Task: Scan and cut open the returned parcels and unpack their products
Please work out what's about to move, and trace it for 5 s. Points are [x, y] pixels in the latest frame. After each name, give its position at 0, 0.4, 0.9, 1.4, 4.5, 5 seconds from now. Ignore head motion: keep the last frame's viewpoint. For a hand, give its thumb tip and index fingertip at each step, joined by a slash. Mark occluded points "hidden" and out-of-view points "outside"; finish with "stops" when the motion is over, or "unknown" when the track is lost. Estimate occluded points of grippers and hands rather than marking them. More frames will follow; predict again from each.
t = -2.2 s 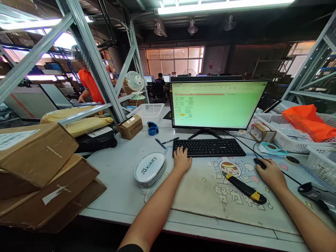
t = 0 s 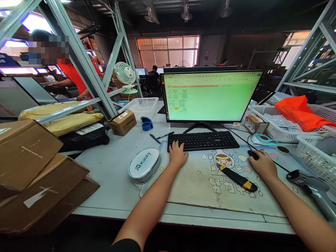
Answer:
black computer mouse: [254, 155] [254, 155] [253, 155] [253, 154] [262, 158] [262, 158]
grey barcode scanner: [313, 190] [313, 190] [313, 190] [313, 190] hidden [257, 211]
brown Sbeauty cardboard parcel: [24, 153] [24, 153] [24, 153] [24, 153] [119, 139] [186, 156]

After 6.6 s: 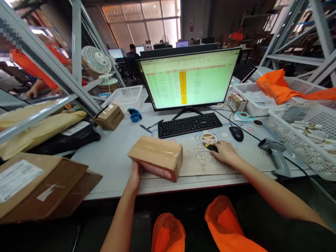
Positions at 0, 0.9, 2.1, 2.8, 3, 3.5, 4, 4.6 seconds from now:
black and yellow utility knife: [213, 148] [193, 167] [190, 171] [191, 149] [198, 148] [189, 164] [194, 153] [231, 146]
brown Sbeauty cardboard parcel: [156, 158] [161, 157] [161, 155] [158, 154] [160, 155] [180, 158] [177, 158] [185, 158]
left hand: [133, 165]/[137, 157] [174, 173]/[170, 159] [140, 154]/[143, 147] [169, 168]/[166, 161] [162, 165]/[160, 155] [178, 177]/[173, 168] [177, 176]/[171, 168] [183, 154]/[181, 143]
right hand: [208, 149]/[211, 144] [195, 172]/[190, 162] [192, 175]/[186, 164] [191, 156]/[187, 148] [199, 149]/[195, 142] [193, 166]/[189, 158] [191, 154]/[202, 155] [225, 145]/[226, 143]

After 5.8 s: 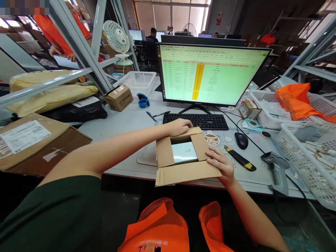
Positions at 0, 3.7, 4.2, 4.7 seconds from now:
grey barcode scanner: [277, 169] hidden [209, 176] [267, 163]
white and pink product box: [184, 152] [137, 141] [142, 154] [140, 154]
left hand: [187, 125]/[193, 126] [133, 146]/[146, 141] [133, 147]/[165, 143] [138, 161]/[132, 160]

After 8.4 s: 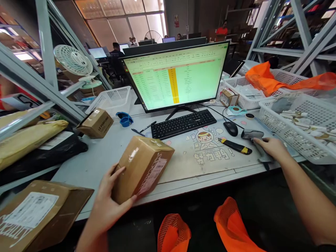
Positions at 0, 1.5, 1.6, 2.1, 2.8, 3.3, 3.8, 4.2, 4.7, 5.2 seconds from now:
black and yellow utility knife: [235, 146] [185, 182] [181, 177] [180, 174] [225, 148] [200, 173] [181, 180] [206, 139] [199, 169] [220, 144]
brown Sbeauty cardboard parcel: [143, 168] [144, 164] [144, 164] [144, 164] [129, 168] [138, 166] [149, 165] [148, 164] [182, 159] [185, 158]
left hand: [136, 191]/[126, 168] [166, 177]/[156, 174] [165, 178]/[156, 174] [165, 177]/[155, 175] [106, 198]/[105, 191] unknown
right hand: [254, 137]/[260, 141] [188, 190]/[180, 176] [184, 184]/[177, 172] [184, 179]/[177, 168] [222, 149]/[220, 141] [203, 178]/[196, 166] [184, 186]/[178, 174] [204, 149]/[201, 141] [204, 175]/[197, 163] [219, 145]/[218, 140]

